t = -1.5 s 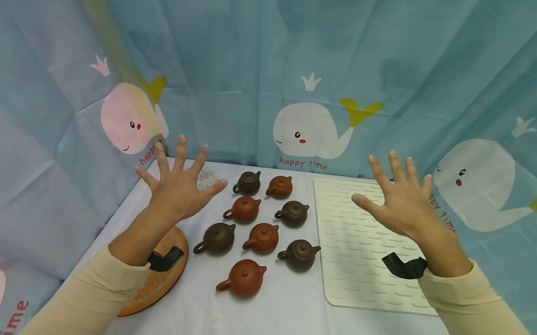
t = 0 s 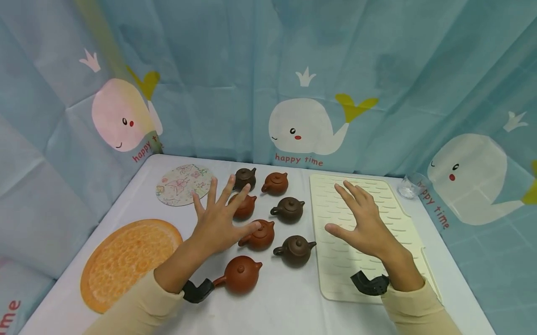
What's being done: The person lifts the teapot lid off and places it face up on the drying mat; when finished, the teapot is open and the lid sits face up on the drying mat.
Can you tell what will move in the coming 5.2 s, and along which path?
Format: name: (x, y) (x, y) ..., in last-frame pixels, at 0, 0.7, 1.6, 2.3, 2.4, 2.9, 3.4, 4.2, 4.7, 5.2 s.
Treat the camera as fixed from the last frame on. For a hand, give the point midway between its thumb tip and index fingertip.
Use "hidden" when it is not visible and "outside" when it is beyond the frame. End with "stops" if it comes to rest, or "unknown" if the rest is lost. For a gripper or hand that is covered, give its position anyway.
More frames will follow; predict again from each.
dark brown teapot lid: (297, 245) (297, 245) (297, 245) (297, 245) (297, 244) (296, 243) (296, 240) (307, 234) (317, 234) (337, 237)
left hand: (248, 205) (263, 220) (278, 242) (277, 247) stops
right hand: (328, 207) (311, 219) (295, 236) (292, 244) (291, 244) (291, 245) (295, 241) (306, 231) (314, 236) (333, 240)

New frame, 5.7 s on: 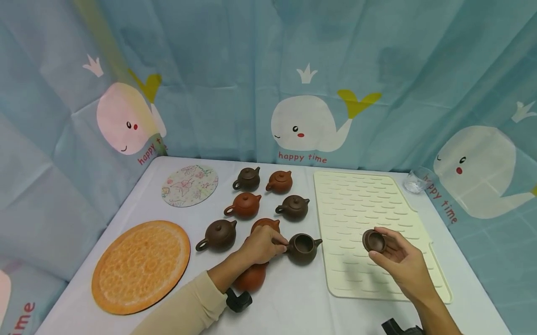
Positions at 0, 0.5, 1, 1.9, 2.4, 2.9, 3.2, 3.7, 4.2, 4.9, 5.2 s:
dark brown teapot lid: (374, 241) (401, 253) (412, 264) (409, 274) stops
left hand: (282, 249) (282, 249) (282, 249) (281, 248) (277, 243) (257, 230) (243, 230) (223, 247) (221, 263) (220, 275) (222, 281)
right hand: (371, 244) (398, 255) (407, 263) (403, 275) (414, 270) (414, 257) (404, 250) (372, 246) (325, 248) (263, 257) (247, 261)

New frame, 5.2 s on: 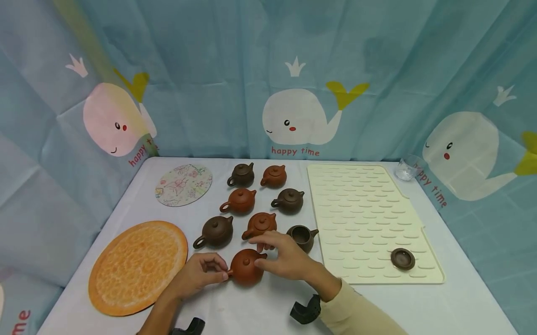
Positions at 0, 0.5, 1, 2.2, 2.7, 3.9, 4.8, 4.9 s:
large red teapot lid: (246, 262) (245, 261) (244, 261) (305, 237) (345, 238) (367, 254) stops
left hand: (221, 277) (222, 277) (222, 277) (221, 278) (221, 278) (222, 277) (217, 245) (221, 239)
right hand: (245, 255) (237, 264) (241, 262) (306, 239) (342, 240) (363, 255) (373, 248) (374, 244)

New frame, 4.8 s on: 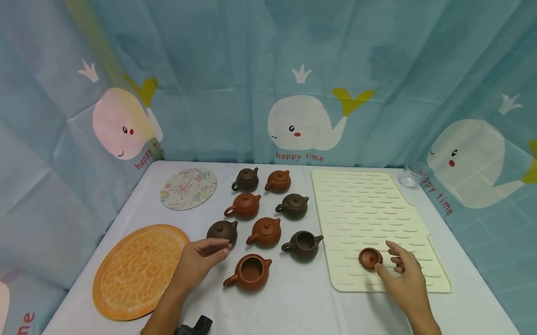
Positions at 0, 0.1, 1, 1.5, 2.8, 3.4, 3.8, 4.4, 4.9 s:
left hand: (222, 249) (226, 243) (241, 236) (241, 240) stops
right hand: (379, 255) (380, 250) (351, 230) (319, 225) (257, 225) (258, 227) (260, 223) (260, 220) (261, 210)

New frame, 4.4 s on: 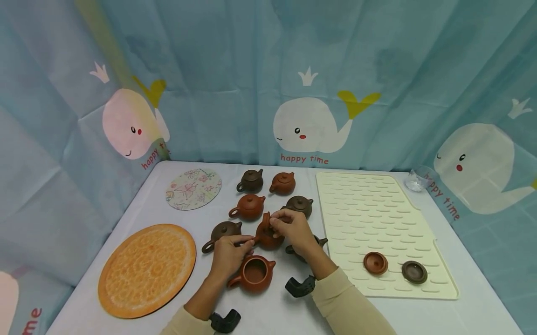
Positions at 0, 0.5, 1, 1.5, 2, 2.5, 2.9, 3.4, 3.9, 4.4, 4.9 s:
small red teapot lid: (267, 222) (270, 218) (273, 220) (285, 222) (300, 221) (322, 225) (342, 226) (366, 228) (386, 232) (405, 238) (404, 242)
right hand: (265, 221) (266, 211) (264, 219) (276, 222) (292, 222) (315, 227) (336, 228) (360, 230) (380, 233) (399, 239) (400, 244)

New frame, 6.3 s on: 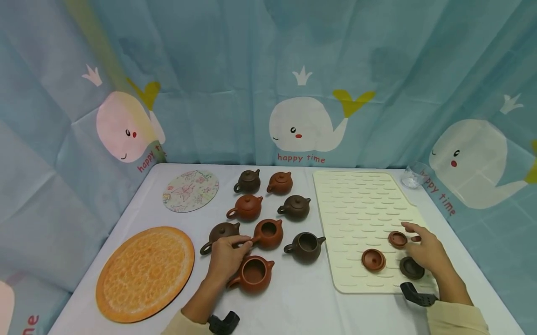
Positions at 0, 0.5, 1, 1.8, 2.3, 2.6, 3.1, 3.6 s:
left hand: (245, 243) (232, 237) (200, 232) (200, 241) stops
right hand: (404, 236) (405, 227) (390, 221) (350, 219) (332, 214) (312, 214) (280, 216) (253, 218)

